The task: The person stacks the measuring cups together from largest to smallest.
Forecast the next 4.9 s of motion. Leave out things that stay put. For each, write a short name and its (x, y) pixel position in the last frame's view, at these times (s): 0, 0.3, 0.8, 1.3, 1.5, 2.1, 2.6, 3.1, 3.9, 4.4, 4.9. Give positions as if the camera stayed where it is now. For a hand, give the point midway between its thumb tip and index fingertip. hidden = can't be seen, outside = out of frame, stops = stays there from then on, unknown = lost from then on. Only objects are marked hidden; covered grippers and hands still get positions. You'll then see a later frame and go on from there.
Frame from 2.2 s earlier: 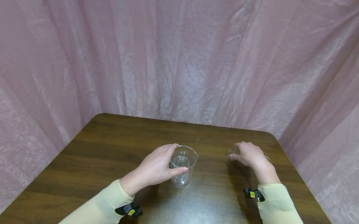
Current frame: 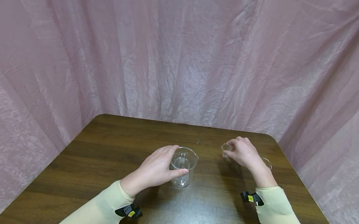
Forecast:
smallest glass beaker: (226, 151) (225, 150) (224, 149) (221, 152) (220, 153) (218, 157) stops
right hand: (223, 149) (222, 149) (221, 148) (219, 149) (217, 152) (216, 156) (218, 155) (228, 149) (245, 151) (253, 155) (258, 159)

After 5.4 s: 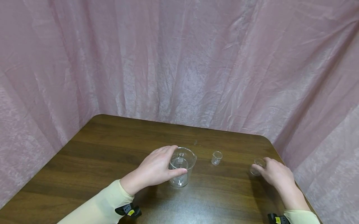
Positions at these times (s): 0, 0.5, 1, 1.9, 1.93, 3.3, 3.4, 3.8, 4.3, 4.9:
medium-small glass beaker with spout: (257, 167) (256, 168) (249, 163) (232, 156) (231, 156) (201, 145) (198, 145) (193, 145) (189, 148) (186, 152)
right hand: (256, 161) (254, 165) (247, 159) (229, 153) (228, 153) (198, 142) (196, 142) (189, 142) (184, 144) (182, 147)

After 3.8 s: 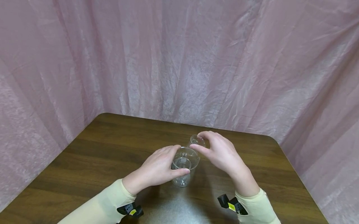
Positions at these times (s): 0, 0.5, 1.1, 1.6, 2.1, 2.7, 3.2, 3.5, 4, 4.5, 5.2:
medium-small glass beaker with spout: (196, 146) (191, 148) (188, 152) (187, 154) (186, 156) (185, 159) (185, 160) (185, 162) (184, 164) (184, 165) (184, 167)
right hand: (192, 142) (187, 145) (184, 147) (183, 149) (182, 150) (181, 152) (181, 154) (181, 155) (181, 157) (182, 159) (182, 163)

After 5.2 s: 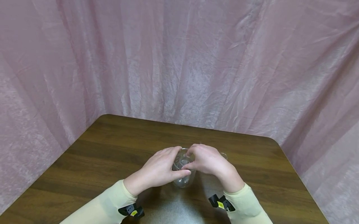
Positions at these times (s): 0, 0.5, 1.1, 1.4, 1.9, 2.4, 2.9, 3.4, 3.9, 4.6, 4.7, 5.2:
right hand: (183, 164) (183, 165) (184, 166) (184, 166) (184, 166) (183, 166) (183, 166) (182, 165) (183, 161) (187, 158) (188, 158) (192, 156)

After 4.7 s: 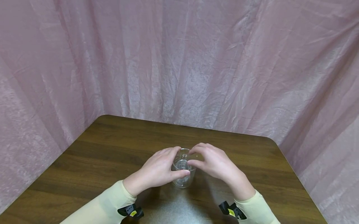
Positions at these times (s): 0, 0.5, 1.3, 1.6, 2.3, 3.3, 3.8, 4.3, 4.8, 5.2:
right hand: (187, 158) (191, 156) (203, 149) (208, 148) (213, 152) (216, 153) (216, 153) (217, 154) stops

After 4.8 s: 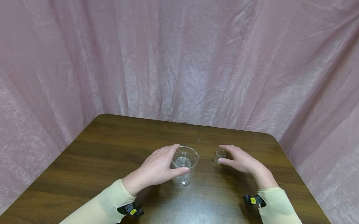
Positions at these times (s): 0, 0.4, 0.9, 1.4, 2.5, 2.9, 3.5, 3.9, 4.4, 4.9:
smallest glass beaker: (220, 157) (219, 157) (220, 157) (220, 158) (220, 158) (219, 158) (218, 158) (217, 158) (216, 157) (212, 156)

